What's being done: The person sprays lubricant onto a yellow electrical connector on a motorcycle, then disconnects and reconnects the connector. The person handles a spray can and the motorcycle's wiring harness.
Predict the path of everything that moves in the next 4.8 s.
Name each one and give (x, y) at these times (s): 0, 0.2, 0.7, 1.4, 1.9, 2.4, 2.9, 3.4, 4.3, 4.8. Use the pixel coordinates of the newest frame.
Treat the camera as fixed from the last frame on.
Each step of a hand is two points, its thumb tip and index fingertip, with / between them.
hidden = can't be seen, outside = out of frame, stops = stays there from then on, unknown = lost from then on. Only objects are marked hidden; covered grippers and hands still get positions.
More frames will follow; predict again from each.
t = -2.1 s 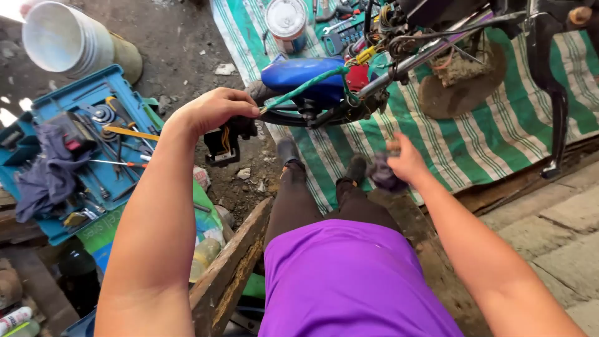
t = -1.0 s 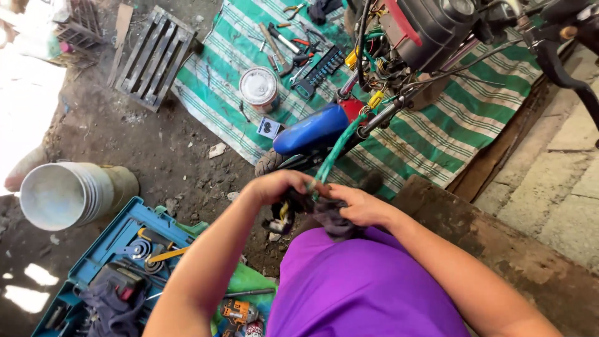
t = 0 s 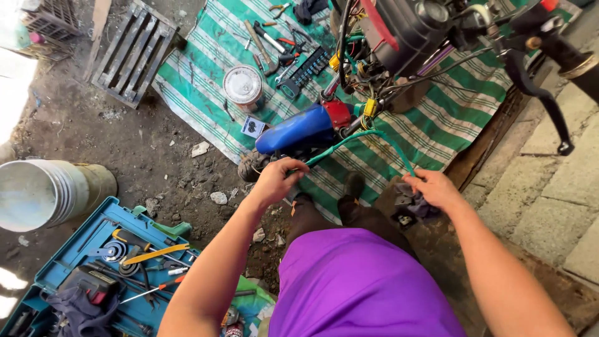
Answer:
green wiring harness with yellow connector: (369, 132) (441, 165) (494, 220) (418, 228) (400, 224) (395, 185) (418, 170) (491, 145) (480, 145) (456, 128)
small dark purple rag: (421, 203) (437, 192) (425, 182) (405, 199) (402, 205) (393, 209) (394, 220) (398, 227) (383, 222) (380, 219)
left hand: (303, 174)/(309, 170) (313, 191)/(316, 179) (299, 192)/(343, 199) (288, 171)/(334, 178) (319, 193)/(320, 185) (310, 200)/(311, 193) (334, 181)/(325, 187) (376, 118)/(368, 115) stops
right hand: (407, 179)/(411, 191) (429, 169)/(429, 167) (422, 167)/(415, 164) (411, 196)/(398, 178) (409, 202)/(394, 186) (396, 202)/(385, 193) (395, 205)/(388, 202) (406, 206)/(397, 206) (403, 209)/(394, 207) (402, 210)/(392, 208)

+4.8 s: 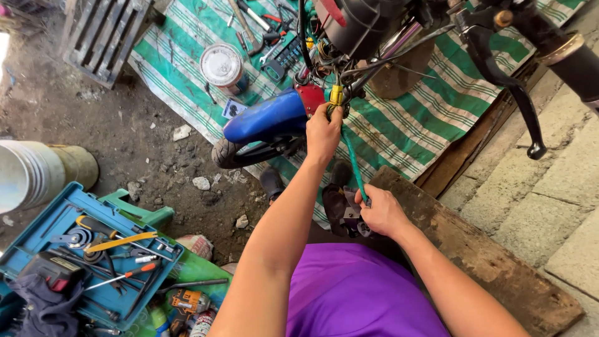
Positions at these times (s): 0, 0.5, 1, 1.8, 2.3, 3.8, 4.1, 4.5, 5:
green wiring harness with yellow connector: (345, 137) (297, 141) (231, 186) (91, 290) (91, 290) (348, 105) (338, 97) (324, 90) (319, 89)
small dark purple rag: (354, 214) (366, 206) (369, 182) (318, 185) (144, 272) stops
red and white lubricant spray can: (201, 326) (201, 326) (201, 326) (197, 336) (203, 328) (478, 249) (425, 235) (360, 169) (357, 155)
left hand: (339, 108)/(336, 105) (336, 111)/(335, 109) (290, 206)/(282, 200) (182, 331)/outside (195, 328)/outside (342, 108)/(323, 84) (330, 108)/(327, 101) (330, 103)/(331, 91) (331, 105)/(334, 94)
right hand: (367, 209)/(357, 206) (374, 201)/(364, 199) (362, 174)/(360, 170) (291, 186)/(289, 183) (167, 282)/(154, 259) (516, 230)/(508, 187) (424, 218)/(460, 183) (341, 155)/(364, 127) (341, 142)/(360, 112)

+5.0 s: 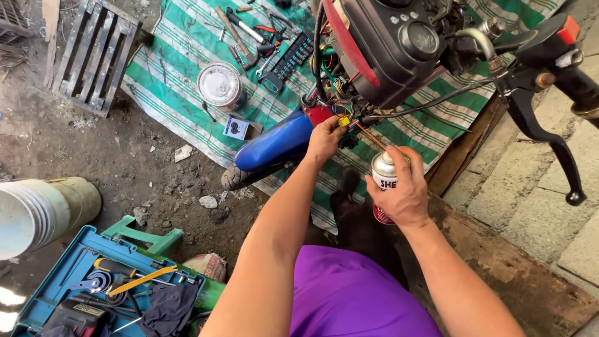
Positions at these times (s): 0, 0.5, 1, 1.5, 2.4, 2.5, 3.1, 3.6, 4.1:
left hand: (346, 126)/(347, 114) (344, 130)/(348, 121) (343, 135)/(349, 128) (344, 136)/(349, 129) (344, 137)/(349, 131) (344, 137)/(349, 130) (344, 138)/(349, 133) (343, 137)/(348, 133) (344, 135)/(344, 125)

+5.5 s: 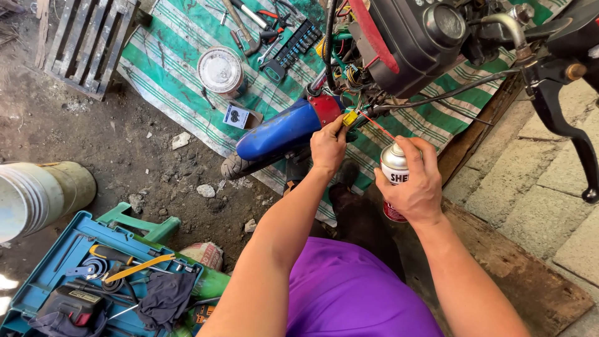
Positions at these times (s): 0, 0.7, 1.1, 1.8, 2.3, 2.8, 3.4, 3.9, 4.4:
red and white lubricant spray can: (396, 183) (394, 181) (395, 180) (400, 187) (402, 193) (404, 209) (398, 207) stops
left hand: (347, 125)/(345, 113) (343, 126)/(345, 111) (343, 126)/(345, 112) (347, 125)/(348, 116) (350, 144)/(343, 130) (350, 135)/(348, 129) stops
right hand: (379, 167)/(399, 138) (377, 163)/(396, 133) (378, 162)/(396, 131) (381, 169)/(403, 137) (383, 176)/(409, 148) (384, 195)/(414, 171) (378, 193)/(404, 170) (376, 188)/(399, 165) (374, 188)/(396, 165)

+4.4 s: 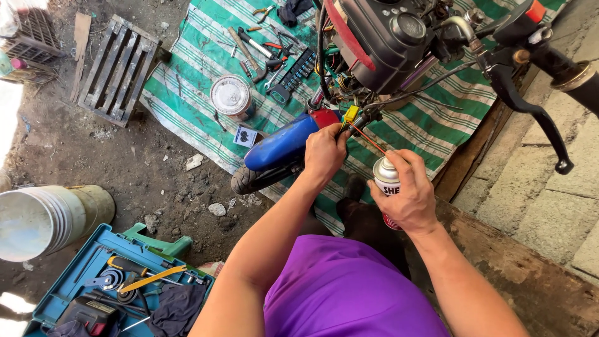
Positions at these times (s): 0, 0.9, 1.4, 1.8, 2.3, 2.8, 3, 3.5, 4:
green wiring harness with yellow connector: (349, 119) (347, 112) (346, 112) (345, 115) (340, 130) (339, 118) (339, 105) (339, 106) (332, 119)
red and white lubricant spray can: (389, 191) (386, 190) (382, 181) (379, 181) (421, 221) (456, 208) (455, 195) (451, 212) (420, 262)
left hand: (348, 133)/(346, 130) (342, 123)/(338, 126) (344, 121)/(338, 126) (341, 124)/(335, 131) (336, 141)/(335, 143) (339, 136)/(330, 129) (337, 110)/(334, 105) (341, 98)/(343, 99) (323, 131)/(325, 136)
right hand: (370, 178)/(386, 153) (368, 182)/(388, 159) (365, 174)/(382, 151) (364, 176)/(381, 153) (402, 208)/(427, 183) (435, 200)/(455, 169) (430, 192)/(442, 157) (427, 201)/(446, 167) (412, 245)/(445, 223)

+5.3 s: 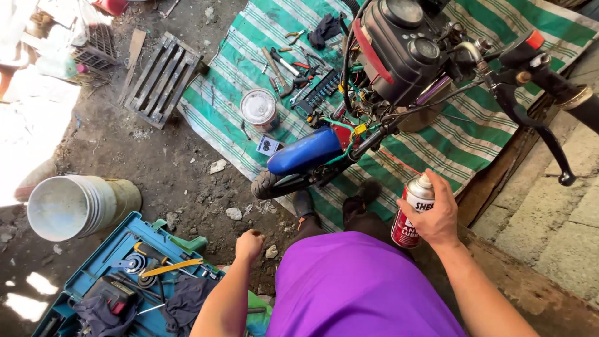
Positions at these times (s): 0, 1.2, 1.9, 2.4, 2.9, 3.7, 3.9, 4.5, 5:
red and white lubricant spray can: (413, 213) (420, 168) (420, 166) (379, 193) (237, 253) outside outside hidden hidden
left hand: (268, 233)/(261, 230) (295, 257)/(288, 255) (294, 261)/(288, 258) (298, 241)/(290, 231) (256, 257)/(224, 251) outside outside (253, 244)/(249, 242) (291, 188)/(285, 182)
right hand: (398, 200)/(429, 171) (399, 158)/(415, 128) (400, 154)/(413, 123) (366, 196)/(381, 147) (242, 277)/(211, 236) (293, 238)/(288, 225) (294, 244)/(291, 231) (340, 218)/(344, 204) (418, 228)/(423, 223)

